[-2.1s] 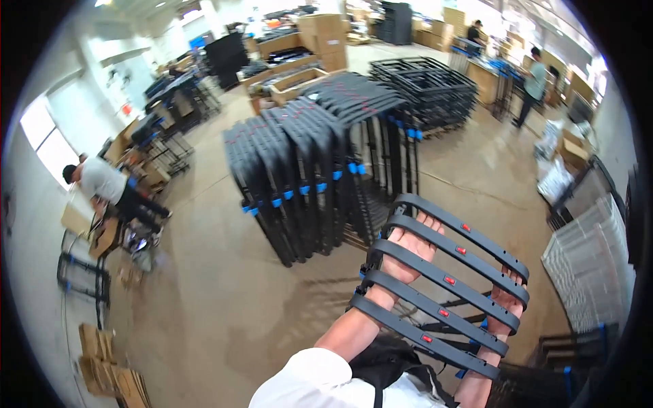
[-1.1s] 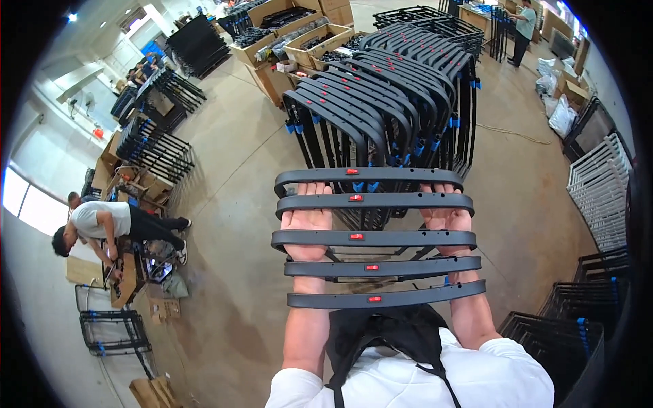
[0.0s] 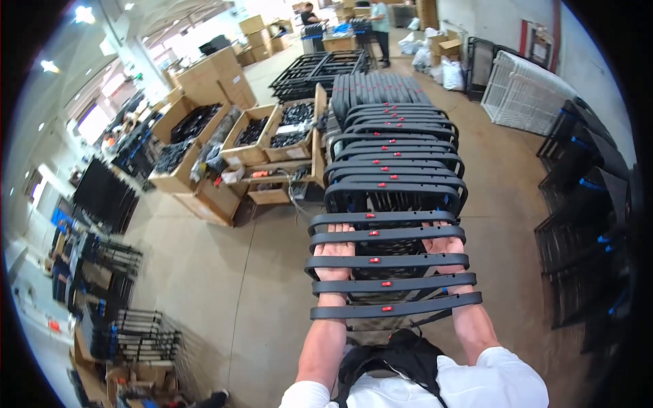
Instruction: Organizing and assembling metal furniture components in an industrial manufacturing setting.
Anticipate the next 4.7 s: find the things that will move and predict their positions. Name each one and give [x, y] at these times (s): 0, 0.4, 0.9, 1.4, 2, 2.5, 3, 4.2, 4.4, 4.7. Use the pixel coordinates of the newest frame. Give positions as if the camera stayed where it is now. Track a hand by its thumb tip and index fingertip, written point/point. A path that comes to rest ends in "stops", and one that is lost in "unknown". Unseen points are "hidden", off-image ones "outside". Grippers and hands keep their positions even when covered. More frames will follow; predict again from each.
bunch of black metal frames with red switches: [384, 250] [384, 231] [388, 229] [391, 238] [390, 222] [387, 221] stops
black metal frame with blue clips: [394, 309] [383, 288] [383, 284] [403, 280] [401, 254] [403, 253] [401, 253] [367, 334] [370, 334] [362, 302]
left hand: [320, 240]/[334, 221] [328, 220]/[339, 203] [341, 214]/[357, 206] [345, 297]/[355, 294] [319, 224]/[315, 215] [318, 220]/[313, 209] [364, 268]/[377, 246] [320, 317]/[330, 305] [309, 310]/[317, 298] [275, 264]/[282, 255]
right hand: [450, 226]/[438, 215] [448, 216]/[437, 205] [433, 217]/[431, 218] [402, 276]/[400, 272] [419, 249]/[414, 239] [424, 239]/[421, 233] [428, 252]/[416, 254] [328, 307]/[317, 305] [330, 314]/[319, 311] [346, 313]/[338, 306]

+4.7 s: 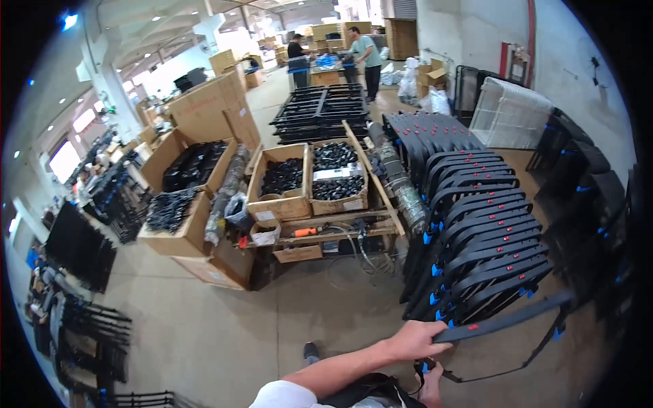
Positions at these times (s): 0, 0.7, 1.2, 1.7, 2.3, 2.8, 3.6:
black metal frame with blue clips: [490, 342] [381, 214] [293, 172] [304, 193] [301, 200] [311, 206] [313, 224]
left hand: [445, 346]/[444, 333] [267, 248]/[266, 256] [204, 226]/[205, 233] [214, 226]/[213, 232] [207, 230]/[203, 231] [200, 230]/[196, 233] [196, 223]/[191, 224]
right hand: [438, 359]/[428, 357] [517, 330]/[510, 323] [386, 178]/[381, 182] [371, 204]/[369, 209] [356, 218]/[352, 221] [348, 217]/[344, 219] [359, 239]/[369, 241]

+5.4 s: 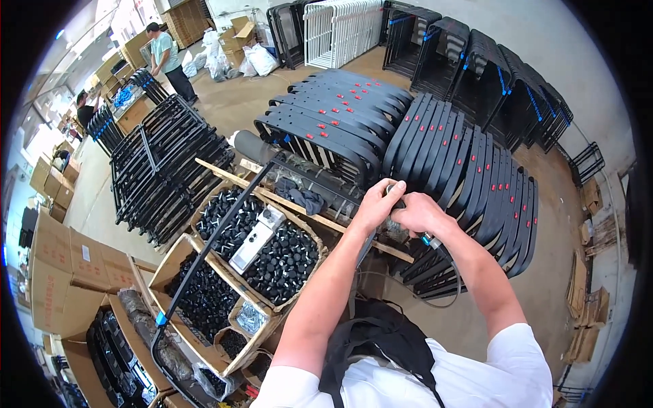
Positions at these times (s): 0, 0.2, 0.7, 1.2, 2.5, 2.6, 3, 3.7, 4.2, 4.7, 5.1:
pneumatic drill with air hose: [398, 202] [397, 201] [402, 208] [400, 212] [284, 152] [270, 142] [263, 137] [264, 142] [269, 141] [240, 154] [184, 228]
left hand: [403, 184]/[404, 189] [402, 184]/[401, 190] [406, 193]/[405, 198] [403, 197]/[403, 201] [276, 132]/[281, 141] [263, 123]/[269, 130] [254, 121]/[261, 127] [256, 125]/[263, 129] [258, 122]/[265, 127] [227, 139]/[233, 144] [170, 216]/[179, 220]
right hand: [396, 215]/[404, 221] [397, 215]/[404, 218] [399, 221]/[407, 227] [396, 226]/[404, 231] [281, 160]/[290, 165] [270, 148]/[279, 153] [263, 143]/[272, 148] [264, 147]/[275, 153] [268, 147]/[271, 151] [237, 167]/[244, 166] [185, 240]/[197, 241]

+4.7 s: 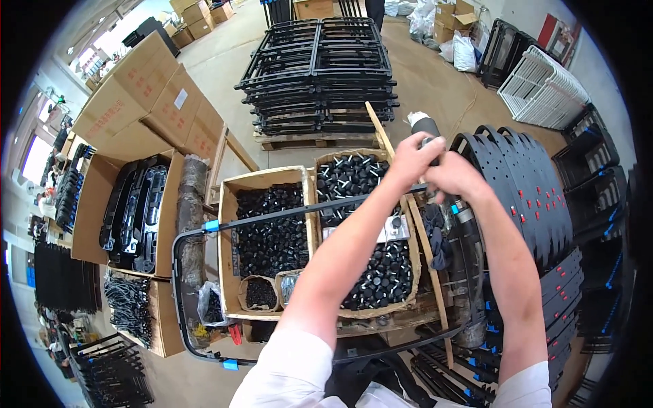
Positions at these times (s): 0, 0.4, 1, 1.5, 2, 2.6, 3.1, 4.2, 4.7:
pneumatic drill with air hose: [434, 161] [312, 178] [315, 182] [319, 187] [322, 182] [357, 322] [348, 379] [342, 377] [342, 372]
left hand: [440, 140]/[439, 147] [313, 156]/[319, 167] [315, 163]/[321, 171] [316, 168]/[323, 175] [318, 161]/[326, 168] [364, 312]/[369, 308] [355, 377]/[357, 368] [348, 374]/[349, 368] [351, 373]/[353, 366]
right hand: [425, 176]/[428, 176] [310, 196]/[321, 204] [312, 199]/[323, 209] [317, 207]/[323, 211] [318, 204]/[320, 204] [342, 344]/[363, 349] [343, 395]/[362, 388] [340, 395]/[353, 384] [342, 390]/[354, 379]

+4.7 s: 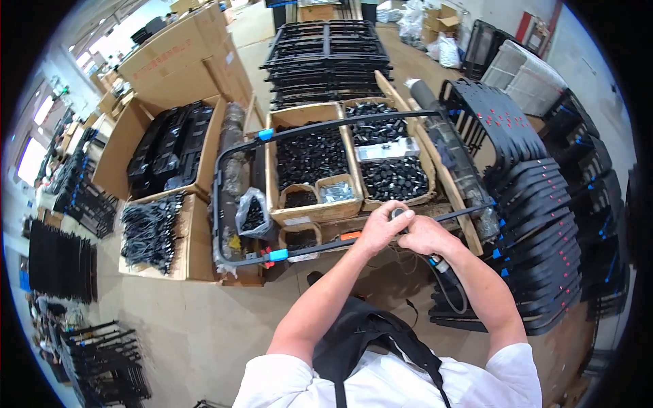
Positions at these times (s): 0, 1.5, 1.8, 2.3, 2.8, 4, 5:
black metal frame with blue clips: [352, 182] [334, 187] [338, 191] stops
pneumatic drill with air hose: [402, 222] [309, 181] [278, 194] [277, 175] [277, 177] [279, 172] [276, 172]
left hand: [411, 214]/[410, 214] [238, 228]/[224, 218] [263, 187]/[275, 198] [279, 168]/[275, 180] [279, 168]/[275, 179] [280, 162]/[270, 173] [280, 164]/[269, 175]
right hand: [405, 243]/[410, 238] [314, 199]/[317, 192] [291, 209]/[282, 187] [287, 193]/[285, 174] [288, 192]/[286, 172] [287, 189]/[287, 162] [287, 190]/[284, 175]

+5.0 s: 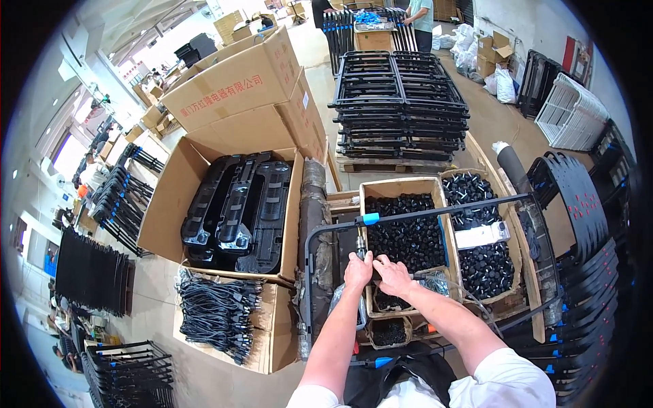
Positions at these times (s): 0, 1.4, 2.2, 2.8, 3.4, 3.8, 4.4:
pneumatic drill with air hose: [365, 260] [378, 266] [378, 265] [374, 263] [374, 264] [376, 268] [378, 344]
left hand: [370, 252]/[355, 259] [381, 256]/[366, 264] [378, 251]/[363, 261] [376, 249]/[365, 259] [374, 252]/[364, 261] [375, 257]/[364, 266] [380, 339]/[383, 340]
right hand: [379, 284]/[376, 266] [389, 287]/[390, 263] [389, 281]/[389, 256] [388, 279]/[383, 261] [387, 281]/[385, 266] [388, 286]/[385, 271] [389, 370]/[387, 346]

